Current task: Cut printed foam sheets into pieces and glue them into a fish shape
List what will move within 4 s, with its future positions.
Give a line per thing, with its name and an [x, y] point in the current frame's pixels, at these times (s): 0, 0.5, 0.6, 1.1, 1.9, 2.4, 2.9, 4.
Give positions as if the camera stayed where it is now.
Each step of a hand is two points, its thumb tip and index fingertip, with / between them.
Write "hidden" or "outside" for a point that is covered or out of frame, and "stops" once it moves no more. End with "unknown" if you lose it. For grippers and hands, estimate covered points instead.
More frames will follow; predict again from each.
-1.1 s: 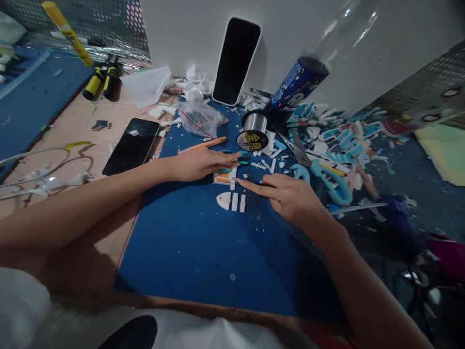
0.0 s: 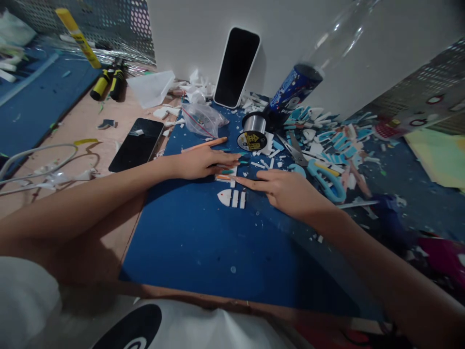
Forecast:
orange craft knife: [247, 183] [247, 182] [247, 182] [250, 182] [264, 186] [270, 182] [256, 184] [255, 178]
left hand: [224, 170]/[243, 166] [224, 169]/[242, 165] [224, 169]/[242, 165] [225, 169]/[242, 165] [225, 170]/[242, 165] [224, 169]/[242, 165] [224, 170]/[243, 164] [222, 166]/[246, 157]
right hand: [267, 183]/[233, 178] [268, 182]/[235, 179] [267, 183]/[235, 179] [270, 183]/[237, 179] [287, 187]/[249, 181] [294, 184]/[257, 178] [275, 183]/[243, 181] [273, 178]/[243, 173]

